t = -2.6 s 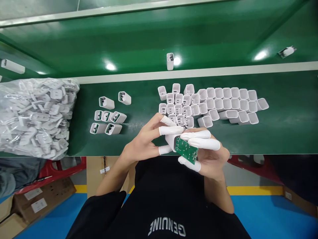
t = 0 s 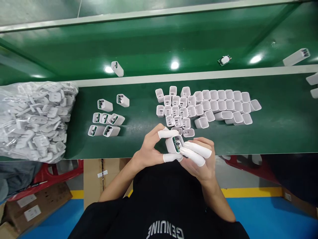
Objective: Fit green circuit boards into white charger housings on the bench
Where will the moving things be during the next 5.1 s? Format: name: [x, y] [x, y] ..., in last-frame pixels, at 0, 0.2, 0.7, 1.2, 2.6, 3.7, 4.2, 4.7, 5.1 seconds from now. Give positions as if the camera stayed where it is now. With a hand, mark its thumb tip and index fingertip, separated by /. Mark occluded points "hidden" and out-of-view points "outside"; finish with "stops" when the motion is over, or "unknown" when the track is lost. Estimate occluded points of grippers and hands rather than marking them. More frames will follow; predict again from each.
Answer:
white charger housing: [174, 145] [174, 147] [178, 153] [177, 140] [137, 57] [57, 44] stops
white charger housing: [160, 95] [160, 95] [160, 95] [160, 95] [160, 95] [160, 95] [160, 95] [153, 95] [150, 105]
green circuit board: [225, 60] [225, 60] [225, 60] [225, 60] [225, 60] [265, 94] [249, 144] [191, 125] [155, 108]
left hand: [182, 155]/[179, 134] [183, 158]/[179, 135] [177, 182]/[182, 139] [179, 151]/[173, 133] [147, 72]/[144, 60] [147, 1]/[144, 12] [154, 97]/[162, 91] [156, 99]/[152, 101] [158, 114]/[154, 106]
right hand: [177, 149]/[179, 154] [176, 149]/[179, 153] [175, 175]/[184, 146] [186, 145]/[179, 135] [178, 69]/[173, 55] [279, 88]/[268, 83] [259, 138]/[263, 132] [191, 128]/[209, 109] [169, 124]/[174, 102]

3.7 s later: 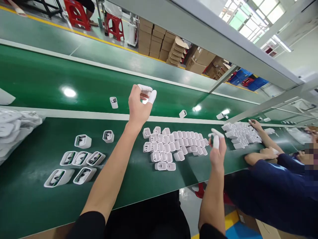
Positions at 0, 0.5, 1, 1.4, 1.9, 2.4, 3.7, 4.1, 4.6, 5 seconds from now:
white charger housing: [147, 133] [147, 133] [141, 132] [142, 143] [153, 153] [153, 154] [154, 156] [153, 155] [161, 154] [162, 152]
green circuit board: [211, 141] [211, 170] [186, 160] [163, 149] [162, 152] [159, 153] [158, 153] [154, 149] hidden hidden
left hand: [156, 90]/[151, 91] [144, 135]/[150, 130] [144, 137]/[140, 138] [150, 151]/[148, 144] [154, 158]/[156, 144] [153, 157]/[158, 143] [155, 159]/[159, 145] [159, 159]/[156, 144] [164, 171]/[160, 152] [166, 166]/[159, 151]
right hand: [214, 135]/[209, 131] [213, 165]/[214, 161] [177, 162]/[188, 148] [161, 160]/[168, 143] [163, 165]/[170, 148] [160, 166]/[167, 151] [156, 165]/[162, 148] [152, 165]/[155, 157] [164, 162]/[160, 146] [164, 149]/[159, 149]

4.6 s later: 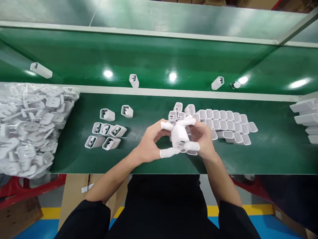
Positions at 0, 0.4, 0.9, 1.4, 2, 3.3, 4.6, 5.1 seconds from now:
white charger housing: [179, 136] [182, 135] [184, 133] [183, 134] [182, 135] hidden hidden [31, 19]
left hand: [181, 157]/[177, 134] [183, 151]/[177, 132] [182, 147]/[176, 126] [183, 149]/[178, 128] [184, 150]/[176, 130] [201, 186]/[182, 154] [113, 76]/[91, 70] [106, 67]/[105, 62]
right hand: [180, 148]/[178, 127] [182, 132]/[177, 131] [185, 133]/[179, 122] [184, 137]/[181, 125] [182, 134]/[179, 132] [205, 181]/[192, 154] unknown

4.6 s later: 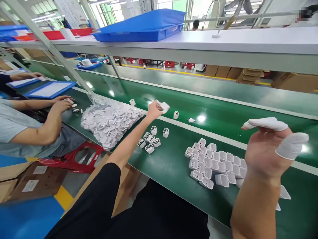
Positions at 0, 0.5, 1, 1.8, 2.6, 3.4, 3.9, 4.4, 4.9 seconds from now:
white charger housing: [163, 107] [169, 98] [117, 100] stops
white charger housing: [189, 152] [189, 152] [189, 152] [189, 152] [176, 147] [167, 156] [166, 155] stops
green circuit board: [191, 120] [191, 120] [185, 115] [214, 139] [214, 135] [186, 148] [172, 155] stops
left hand: [169, 112]/[161, 107] [165, 106]/[165, 104] [178, 120]/[181, 116] [188, 141]/[188, 128] [175, 149]/[179, 141] [157, 156]/[168, 147] [161, 153]/[170, 146] stops
right hand: [305, 134]/[257, 125] outside/[300, 128] [304, 142]/[270, 128] [199, 141]/[198, 126] [212, 143]/[216, 123] unknown

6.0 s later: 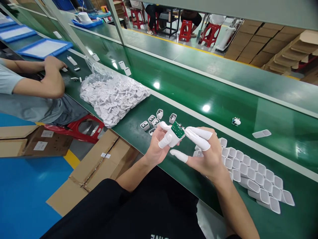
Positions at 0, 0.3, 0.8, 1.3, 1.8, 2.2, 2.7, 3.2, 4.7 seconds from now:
white charger housing: [172, 137] [175, 141] [176, 148] [183, 154] [185, 138] [192, 138] [201, 113] [182, 88] [184, 82]
green circuit board: [178, 130] [175, 138] [176, 148] hidden hidden hidden hidden hidden hidden
white charger housing: [261, 133] [261, 133] [261, 133] [261, 133] [261, 133] [261, 133] [261, 133] [261, 133] [225, 120]
green circuit board: [236, 121] [236, 121] [236, 121] [236, 121] [236, 121] [236, 121] [236, 121] [236, 121] [249, 125]
left hand: [173, 137]/[170, 130] [176, 150]/[165, 132] [177, 162]/[163, 144] [177, 177]/[179, 143] [183, 146]/[176, 130] [185, 142]/[181, 131] [197, 120]/[190, 108] [184, 98]/[184, 93] [208, 123]/[210, 118]
right hand: [176, 148]/[187, 133] [180, 146]/[180, 148] [178, 153]/[182, 155] [179, 159]/[184, 147] [184, 141]/[185, 134] [189, 136]/[188, 133] [244, 127]/[224, 111] [311, 145]/[280, 118] [227, 132]/[222, 127]

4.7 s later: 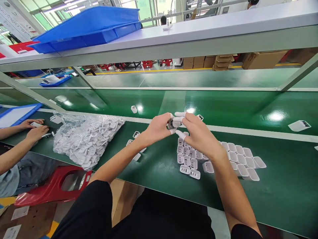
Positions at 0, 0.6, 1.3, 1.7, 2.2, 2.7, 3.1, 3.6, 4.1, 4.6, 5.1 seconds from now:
white charger housing: [177, 122] [155, 137] [155, 148] stops
green circuit board: [170, 124] [164, 132] [130, 155] [114, 162] [114, 159] [114, 158] [116, 157] [123, 152] [139, 145] [139, 144] [130, 147]
left hand: [172, 128]/[171, 124] [156, 141]/[152, 134] [162, 149]/[149, 151] [166, 151]/[149, 151] [166, 151]/[149, 149] [167, 152]/[150, 149] [168, 153]/[150, 150] [170, 156]/[151, 147] [166, 154]/[152, 143] [164, 151]/[151, 143] [160, 161]/[154, 141]
right hand: [182, 131]/[176, 129] [175, 137]/[172, 120] [156, 164]/[159, 139] [156, 164]/[158, 145] [156, 162]/[155, 146] [155, 161]/[155, 146] [156, 161]/[155, 145] [155, 157]/[151, 137] [169, 147]/[152, 144] [167, 147]/[151, 142] [158, 166]/[152, 133]

